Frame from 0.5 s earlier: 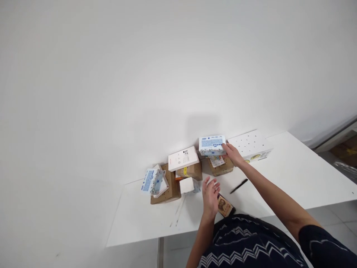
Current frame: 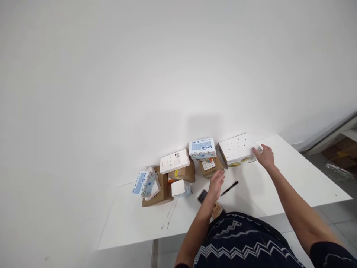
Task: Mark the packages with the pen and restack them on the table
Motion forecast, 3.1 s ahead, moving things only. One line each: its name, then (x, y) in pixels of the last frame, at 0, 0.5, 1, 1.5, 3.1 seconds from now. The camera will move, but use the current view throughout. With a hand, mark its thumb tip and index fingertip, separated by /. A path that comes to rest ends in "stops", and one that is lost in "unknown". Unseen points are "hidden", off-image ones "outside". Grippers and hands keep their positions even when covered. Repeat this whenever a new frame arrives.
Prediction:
large white dotted box with avocado print: (239, 150) (261, 167) (248, 200) (204, 206) (186, 218)
left hand: (225, 174)/(222, 171) (251, 179)/(241, 166) (199, 211)/(200, 193) (166, 245)/(167, 226) unknown

